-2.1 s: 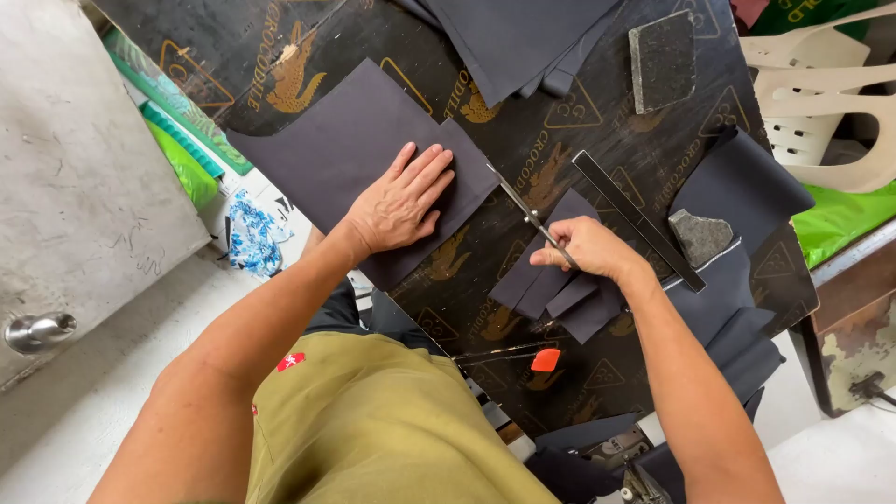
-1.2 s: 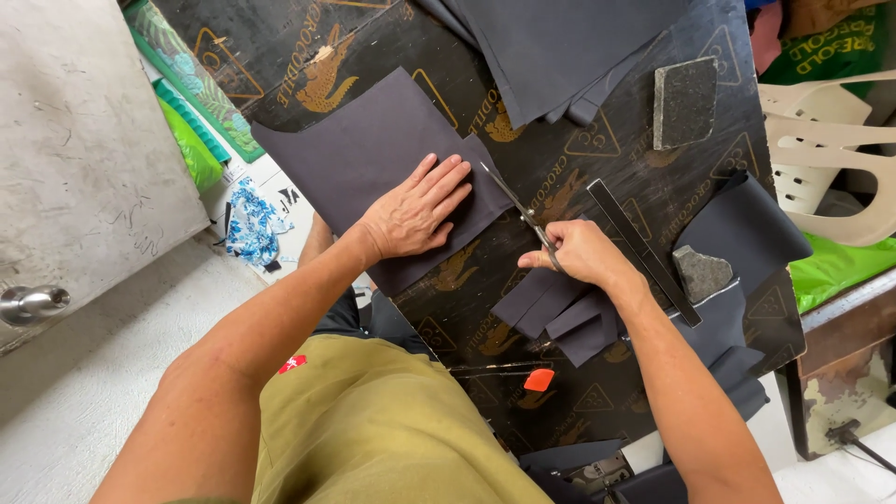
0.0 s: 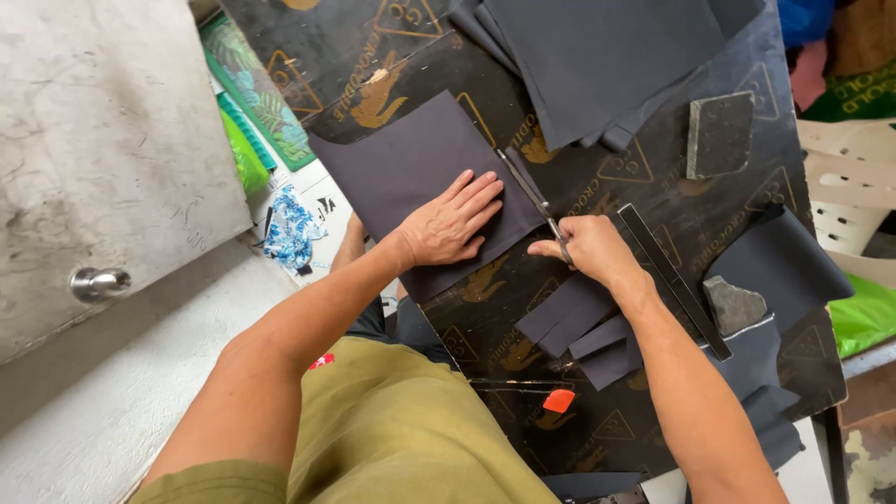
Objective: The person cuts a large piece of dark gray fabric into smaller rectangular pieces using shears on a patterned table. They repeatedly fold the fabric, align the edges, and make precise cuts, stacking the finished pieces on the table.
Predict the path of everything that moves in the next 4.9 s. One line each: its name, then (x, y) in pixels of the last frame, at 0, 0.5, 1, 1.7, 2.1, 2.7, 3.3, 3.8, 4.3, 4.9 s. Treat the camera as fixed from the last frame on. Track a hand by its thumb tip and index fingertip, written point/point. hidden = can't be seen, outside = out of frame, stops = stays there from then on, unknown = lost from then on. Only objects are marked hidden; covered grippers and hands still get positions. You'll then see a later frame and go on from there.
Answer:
metal tailor's shears: (543, 210) (593, 211) stops
large purple-gray fabric panel: (423, 185) (439, 197) (429, 194) (410, 161) (604, 109) (567, 223) (434, 146) (422, 155) (453, 200) (589, 467)
small purple-gray fabric pocket piece: (610, 319) (610, 319) (610, 319) (610, 319) (610, 319) (610, 319) (610, 319) (610, 319) (610, 319) (678, 355)
left hand: (483, 237)/(504, 200) (459, 172)/(491, 150) (410, 173)/(412, 166) (484, 188)/(492, 202) (287, 129)/(400, 234) outside (393, 185)/(408, 184) (363, 91)/(357, 31) (450, 331)/(458, 312) (645, 293)/(667, 283)
right hand: (535, 249)/(570, 253) (581, 259)/(601, 239) (494, 205)/(542, 199) (436, 216)/(481, 181) unknown

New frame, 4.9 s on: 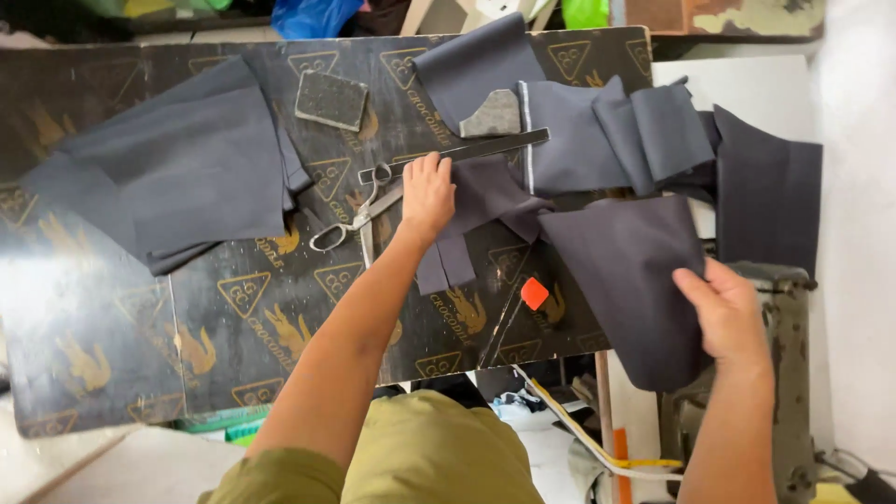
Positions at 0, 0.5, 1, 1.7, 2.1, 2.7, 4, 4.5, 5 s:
metal tailor's shears: (365, 214) (365, 214) (365, 214) (365, 210) (403, 248) (397, 372) (372, 398) (351, 408) (341, 422)
large purple-gray fabric panel: (633, 284) (633, 252) stops
small purple-gray fabric pocket piece: (476, 193) (476, 195) (464, 187) (325, 303) (283, 323) (246, 327) (270, 309) (258, 326) (283, 323)
left hand: (452, 184)/(446, 166) (441, 184)/(441, 176) (484, 222)/(474, 201) (314, 338)/(308, 329) (268, 354)/(274, 336) (276, 367)/(299, 354) (306, 288)/(296, 292) (238, 398)/(217, 378) (290, 350)/(272, 315)
right hand: (675, 272)/(676, 270) (549, 210)/(555, 184) (510, 185)/(521, 161) (377, 241)/(391, 221) (402, 281)/(414, 274) (397, 414)/(400, 409) (361, 428)/(377, 436) (346, 446)/(366, 451) (335, 446)/(354, 462)

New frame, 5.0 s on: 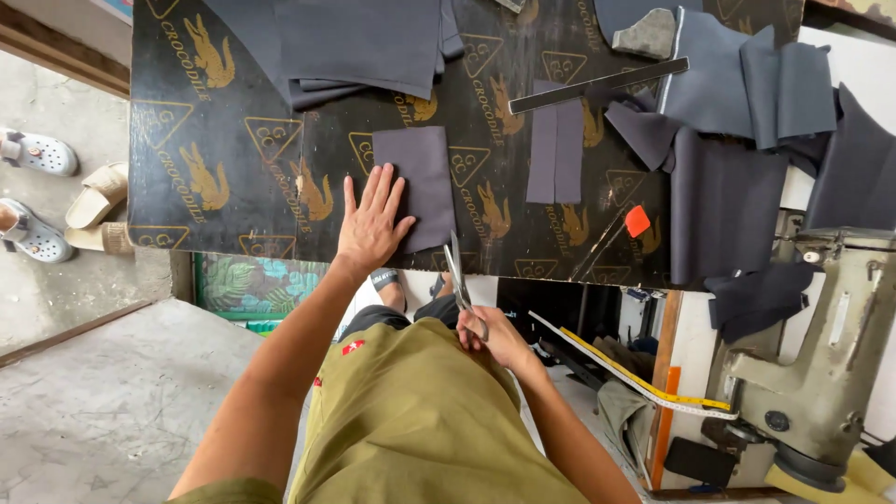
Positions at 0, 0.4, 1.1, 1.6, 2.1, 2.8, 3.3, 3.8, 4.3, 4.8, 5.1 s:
metal tailor's shears: (462, 291) (466, 297) (464, 286) (458, 271) (453, 258) (451, 236) (455, 239) (462, 244) (466, 245) (481, 239) (517, 203)
small purple-gray fabric pocket piece: (417, 186) (416, 191) (417, 191) (416, 200) (419, 206) (420, 215) (420, 218) (413, 221) (412, 219) (402, 213) (403, 202)
left hand: (415, 217)/(402, 179) (418, 224)/(403, 183) (418, 226)/(403, 183) (419, 234)/(405, 191) (423, 216)/(408, 184) (423, 235)/(416, 201) (418, 244)/(416, 208) (405, 244)/(415, 210) (393, 239)/(412, 209) (383, 230)/(405, 199) (383, 197)/(366, 180)
right hand: (456, 310)/(462, 333) (454, 316)/(468, 334) (444, 305)/(463, 325) (440, 293)/(453, 310) (422, 275)/(441, 297) (424, 258)/(445, 282) (433, 259)/(451, 282) (443, 262)/(462, 283) (450, 267)/(476, 285) (465, 266)/(485, 285) (495, 238)/(509, 245)

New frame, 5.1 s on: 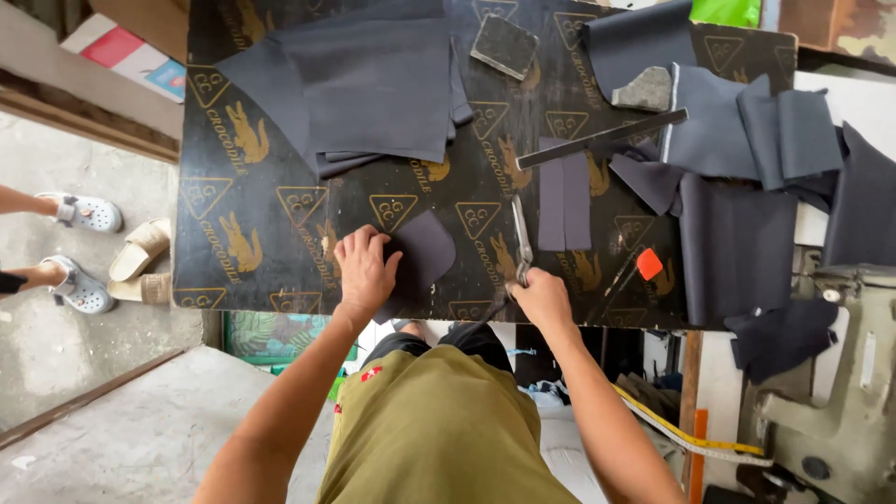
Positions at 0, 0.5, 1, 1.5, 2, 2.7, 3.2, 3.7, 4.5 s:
metal tailor's shears: (525, 255) (518, 235) stops
small purple-gray fabric pocket piece: (417, 259) (512, 283) (770, 238) stops
narrow rectangular fabric strips: (564, 196) (564, 196) (567, 192) (564, 198) (582, 252) (521, 234) (585, 253) (671, 240) (843, 216)
angular dark fabric scrap: (645, 182) (645, 182) (645, 182) (645, 182) (645, 182) (521, 231) (585, 242) (666, 231) (837, 209)
thin dark fabric trimming: (490, 311) hidden hidden hidden hidden hidden hidden hidden (516, 304)
left hand: (398, 255)/(382, 241) (512, 261)/(508, 254) (571, 198)/(546, 186) (569, 214)/(539, 199) (586, 269)/(563, 248) (538, 265)/(529, 255) (527, 282)/(530, 265) (537, 274)/(535, 255) (671, 236)/(658, 233)
right hand: (506, 290)/(520, 295) (537, 277)/(531, 274) (778, 243)/(793, 216) (738, 256)/(781, 237) (638, 208)/(652, 188) (537, 251)/(537, 251) (597, 249)/(612, 259) unknown

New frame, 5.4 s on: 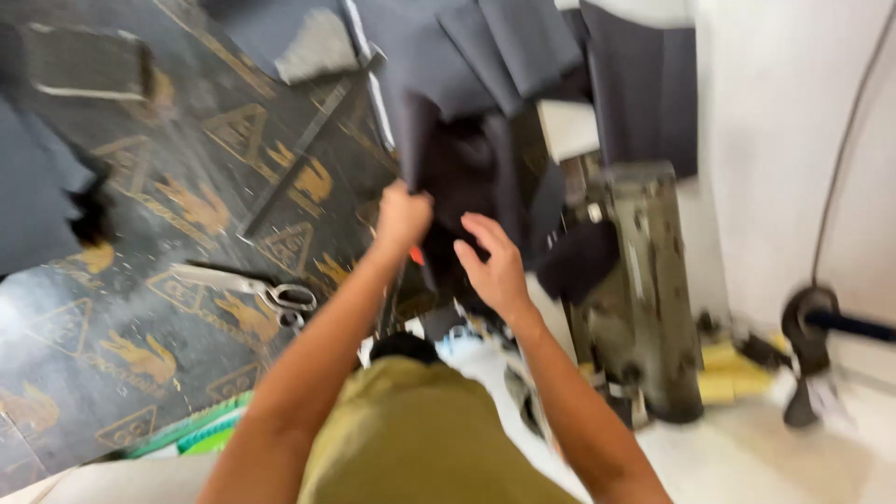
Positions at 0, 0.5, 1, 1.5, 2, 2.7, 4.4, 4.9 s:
large purple-gray fabric panel: (459, 175) (149, 298) (58, 343) (21, 391) outside (60, 382) (108, 318) (109, 339)
small purple-gray fabric pocket piece: (292, 274) (181, 310) (62, 353) outside hidden hidden hidden hidden
angular dark fabric scrap: hidden hidden (9, 343) outside hidden hidden hidden hidden
small bunch of dark fabric pieces: (577, 260) (578, 259) (573, 254) (277, 328) (63, 374) (171, 317) stops
left hand: (426, 200)/(427, 194) (127, 308)/(119, 297) (6, 377)/(11, 367) outside outside outside (107, 343)/(55, 346) unknown
right hand: (459, 247)/(465, 223) (585, 244)/(624, 274) (595, 260)/(599, 247) (270, 332)/(308, 298) (83, 382)/(106, 329) (230, 285)/(228, 252) (545, 120)/(562, 112) (628, 118)/(636, 119)

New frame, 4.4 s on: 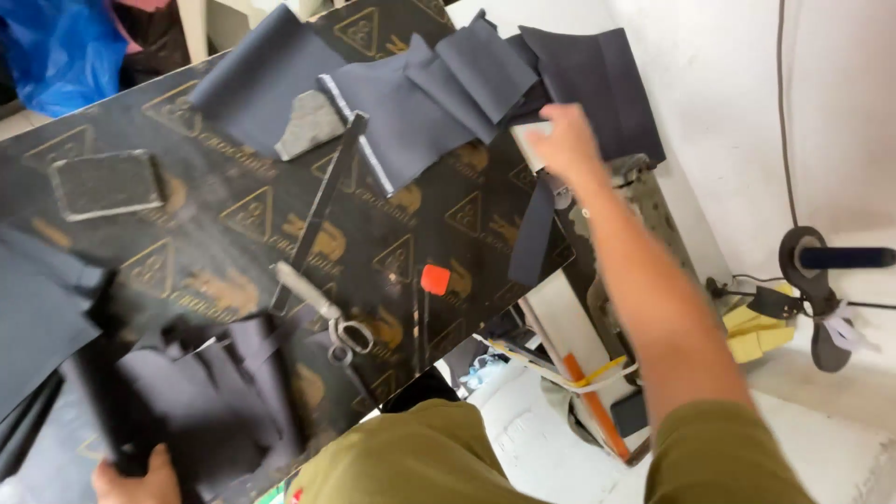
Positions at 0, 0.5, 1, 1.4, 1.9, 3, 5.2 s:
large purple-gray fabric panel: (161, 413) (173, 431) (187, 454) (187, 454) (137, 395) (70, 489) hidden
small bunch of dark fabric pieces: (217, 399) (217, 399) (217, 399) (217, 399) (164, 356) (137, 424) hidden
dark folded fabric panel with pointed corner: (599, 95) (606, 78) (555, 100) outside outside outside outside
right hand: (531, 129)/(543, 119) (599, 110)/(606, 110) (510, 168)/(487, 148) (187, 439)/(177, 397) (173, 441)/(221, 391) (158, 443)/(209, 389) (398, 109)/(378, 89)

